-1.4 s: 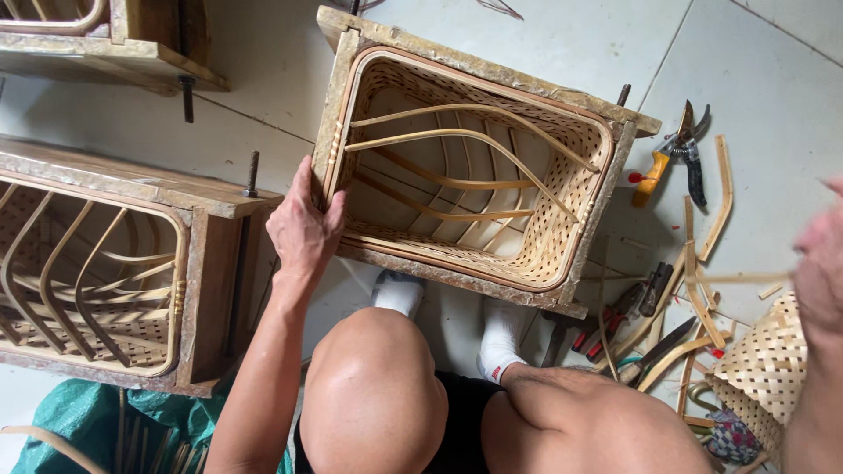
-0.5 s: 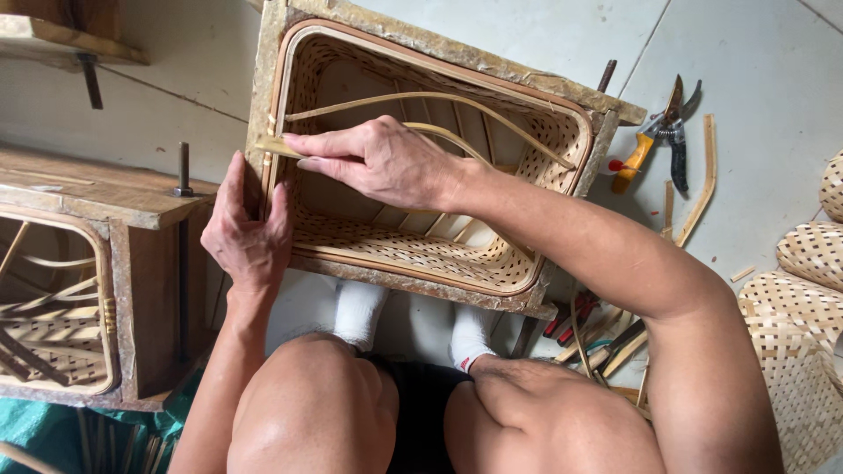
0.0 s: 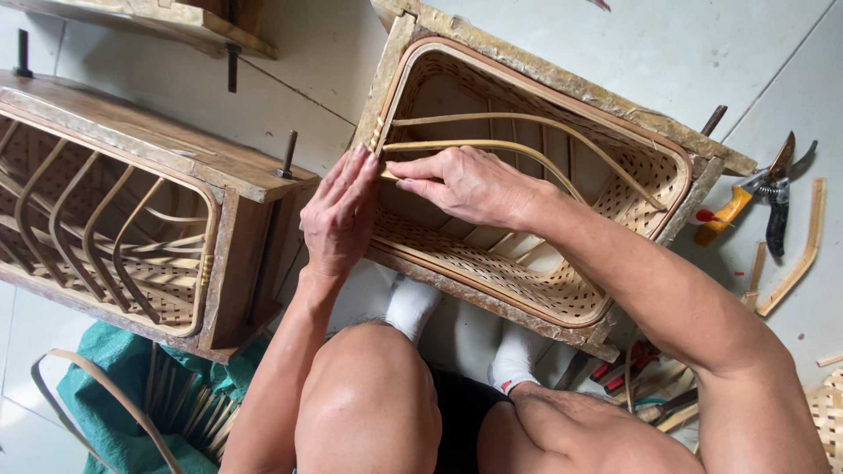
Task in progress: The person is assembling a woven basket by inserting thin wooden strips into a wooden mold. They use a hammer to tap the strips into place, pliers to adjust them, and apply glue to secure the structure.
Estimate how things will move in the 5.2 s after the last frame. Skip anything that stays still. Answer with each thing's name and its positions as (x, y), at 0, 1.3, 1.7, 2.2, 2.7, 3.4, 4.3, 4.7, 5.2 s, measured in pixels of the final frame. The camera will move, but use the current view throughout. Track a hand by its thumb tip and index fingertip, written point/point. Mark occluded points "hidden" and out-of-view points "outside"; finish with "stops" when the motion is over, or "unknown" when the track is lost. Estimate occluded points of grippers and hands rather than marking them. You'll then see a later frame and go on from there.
dark metal hammer: (574, 369) (574, 369) (574, 369) (574, 369) (574, 369) (574, 369) (574, 369) (574, 369) (600, 370)
long curved bamboo strip: (393, 175) (507, 192) stops
left hand: (369, 185)/(375, 157) (505, 116)/(506, 44) (539, 218)/(537, 121) (535, 122)/(551, 27) (525, 95)/(541, 46) (551, 122)/(527, 64) (603, 137)/(584, 85) (610, 131)/(596, 80) (595, 100)/(592, 84)
right hand: (403, 187)/(388, 169) (565, 161)/(575, 143) (540, 164)/(553, 135) (607, 103)/(570, 127) (592, 111)/(573, 123) (602, 140)/(622, 117) (698, 197)/(737, 161) (617, 374)/(631, 361) (611, 388)/(611, 375)

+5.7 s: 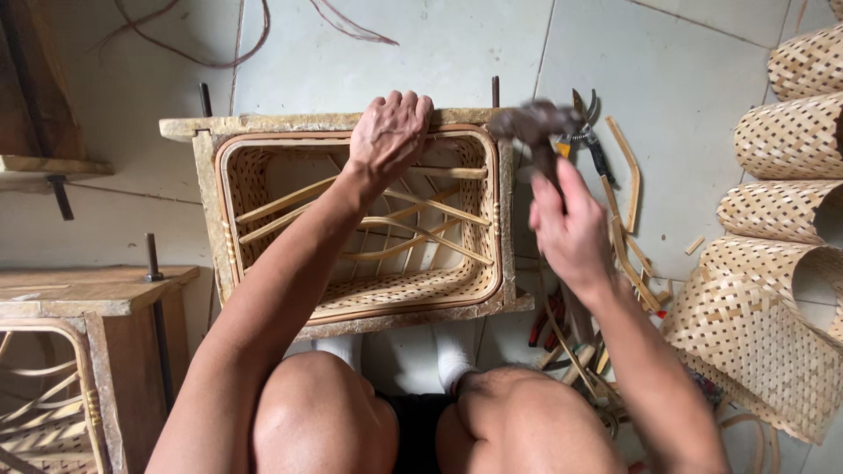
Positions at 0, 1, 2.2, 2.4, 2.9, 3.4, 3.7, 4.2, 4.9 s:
dark metal hammer: (541, 147) (520, 138) (526, 353) (508, 343) stops
red-handled pliers: (548, 321) (548, 321) (548, 321) (548, 321) (548, 321) (560, 310) (572, 314) (636, 334) (465, 219)
left hand: (424, 121)/(414, 110) (431, 125)/(417, 112) (444, 127)/(436, 94) (426, 118)/(428, 97) (453, 149)/(421, 113) (452, 138)/(424, 105) (449, 139)/(431, 105) (444, 118)/(437, 106) (441, 128)/(436, 119)
right hand: (540, 189)/(530, 178) (527, 157)/(517, 151) (517, 350)/(529, 334) (507, 357)/(519, 344) (567, 322)/(571, 317) (543, 313)/(577, 307) (565, 320)/(574, 322) (620, 325)/(620, 323) (470, 237)/(456, 216)

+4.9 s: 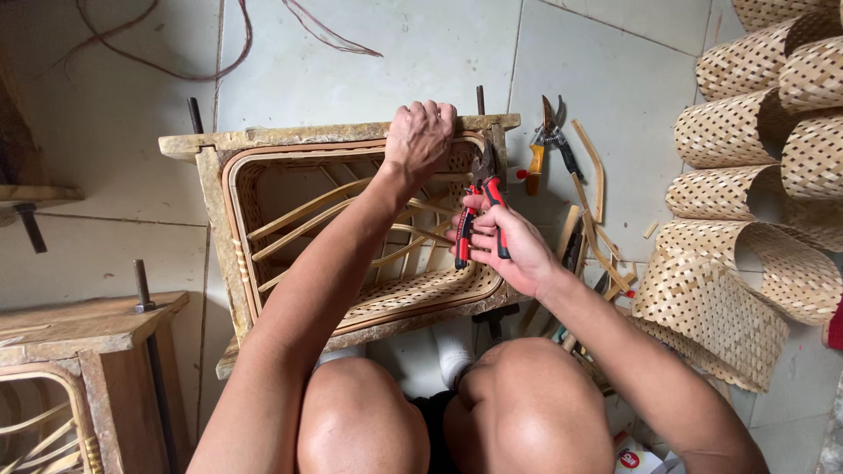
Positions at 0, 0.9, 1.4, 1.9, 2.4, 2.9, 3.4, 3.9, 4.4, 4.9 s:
dark metal hammer: (495, 324) (495, 324) (495, 324) (495, 324) (495, 324) (495, 324) (495, 324) (495, 324) (510, 329) (530, 277)
red-handled pliers: (482, 200) (485, 194) (490, 185) (501, 183) (601, 225) (542, 289) (530, 291) stops
left hand: (441, 124)/(434, 116) (446, 127)/(439, 89) (436, 120)/(440, 87) (421, 127)/(399, 112) (291, 159)/(270, 124) (279, 288)/(237, 264) (267, 293)/(211, 261) (259, 286)/(206, 257) (266, 295)/(224, 262) (261, 297)/(213, 273)
right hand: (483, 218)/(466, 202) (485, 216)/(466, 207) (493, 205)/(483, 205) (503, 190)/(494, 204) (577, 246)/(574, 251) (539, 307)/(545, 305) (555, 305)/(561, 295) (556, 313)/(560, 306) (480, 386)/(483, 377) (505, 304)/(502, 309)

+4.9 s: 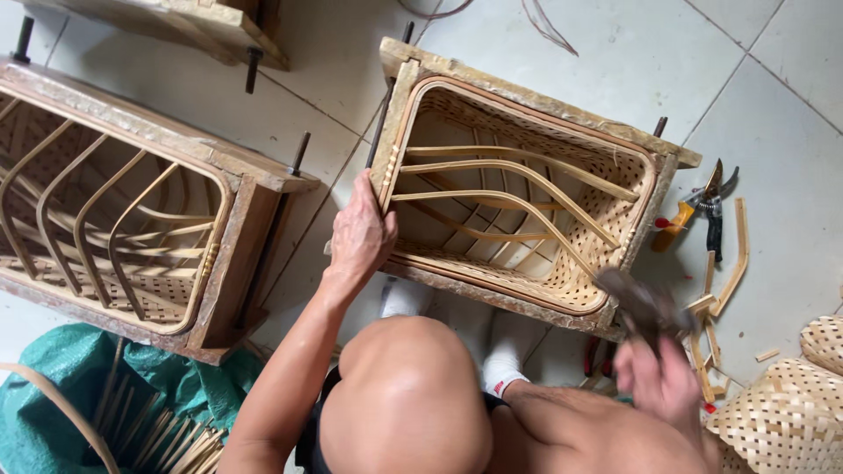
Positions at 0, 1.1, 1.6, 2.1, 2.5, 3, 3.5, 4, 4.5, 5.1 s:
dark metal hammer: (645, 320) (400, 150) (379, 199) (388, 170) (604, 229) (566, 384) (551, 366) stops
short bent bamboo strip: (742, 257) (742, 257) (742, 257) (742, 257) (742, 257) (742, 257) (742, 257) (742, 257) (729, 257) (684, 233)
left hand: (389, 210)/(367, 168) (395, 211)/(365, 169) (325, 219)/(335, 204) (323, 212)/(331, 197) (443, 270)/(438, 225) (476, 311)/(470, 280) (498, 324)/(507, 289) (480, 320)/(494, 282) (539, 275)/(560, 237) (604, 159)/(577, 112)
right hand: (615, 330)/(605, 333) (412, 176)/(402, 133) (396, 224)/(387, 182) (406, 196)/(402, 158) (607, 262)/(607, 243) (575, 397)/(573, 399) (540, 379)/(550, 376) (712, 319)/(719, 317) (731, 246)/(740, 236) (707, 206)/(721, 182)

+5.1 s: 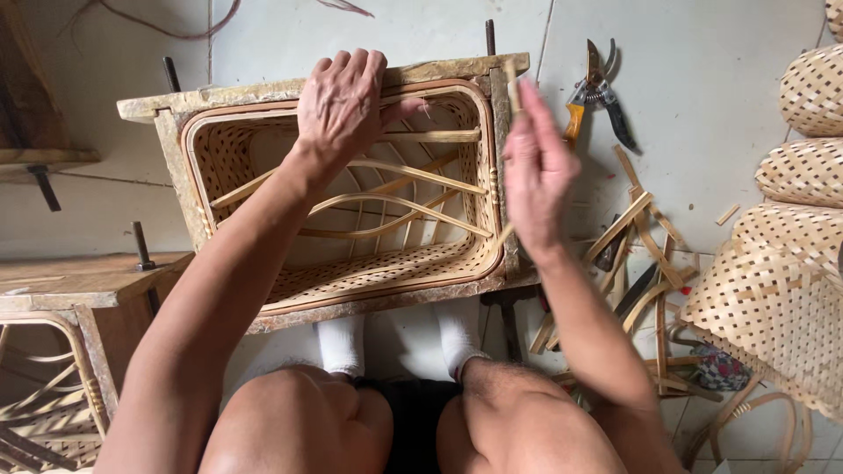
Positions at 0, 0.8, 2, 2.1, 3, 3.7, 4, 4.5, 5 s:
short bent bamboo strip: (516, 165) (481, 200) (453, 191) (449, 194) (449, 154) stops
wide bent bamboo strip: (655, 253) (655, 253) (655, 253) (655, 253) (655, 242) (601, 215) (465, 196) (446, 196) (450, 192)
left hand: (424, 108)/(371, 70) (423, 305)/(421, 259) (396, 106)/(439, 86) (400, 110)/(428, 82) (351, 107)/(302, 99) (398, 177)/(367, 117) (381, 321)/(372, 283) (382, 330)/(377, 288) (385, 110)/(408, 67)
right hand: (526, 122)/(528, 86) (468, 145)/(468, 114) (428, 143)/(429, 112) (431, 158)/(433, 131) (641, 229)/(646, 214) (633, 151)/(649, 107) (466, 135)/(465, 94) (433, 143)/(432, 107) (421, 136)/(416, 107)

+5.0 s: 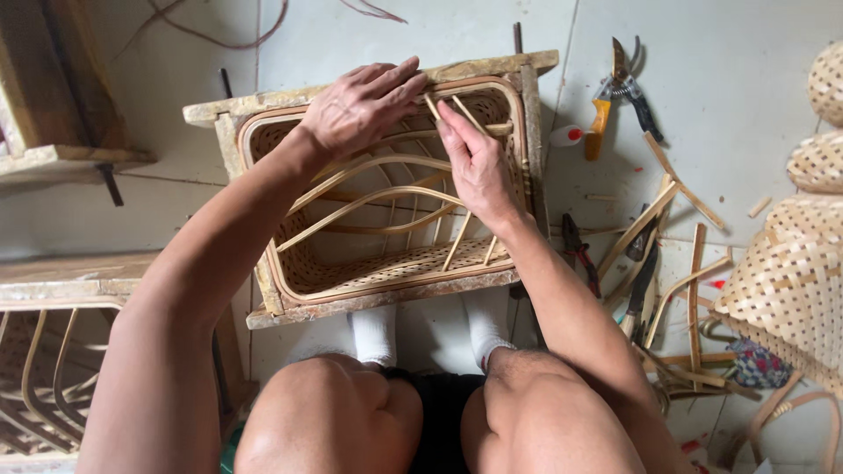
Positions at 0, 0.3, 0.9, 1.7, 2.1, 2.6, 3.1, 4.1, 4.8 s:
wide bent bamboo strip: (470, 184) (454, 175) (419, 159) stops
thin bent bamboo strip: hidden hidden hidden hidden (627, 357) (644, 346) (641, 365) (425, 178) (422, 187)
left hand: (411, 109)/(431, 68) (390, 114)/(422, 77) (352, 293)/(351, 246) (367, 301)/(364, 267) (368, 305)/(365, 267) (366, 308)/(362, 272) (370, 310)/(363, 274) (397, 309)/(392, 274) (367, 131)/(370, 81)
right hand: (444, 130)/(439, 104) (425, 126)/(418, 108) (670, 267)/(666, 276) (690, 361)/(697, 356) (629, 370)/(642, 365) (650, 356)/(650, 351) (671, 384)/(676, 385) (415, 130)/(416, 100) (398, 134)/(399, 110)

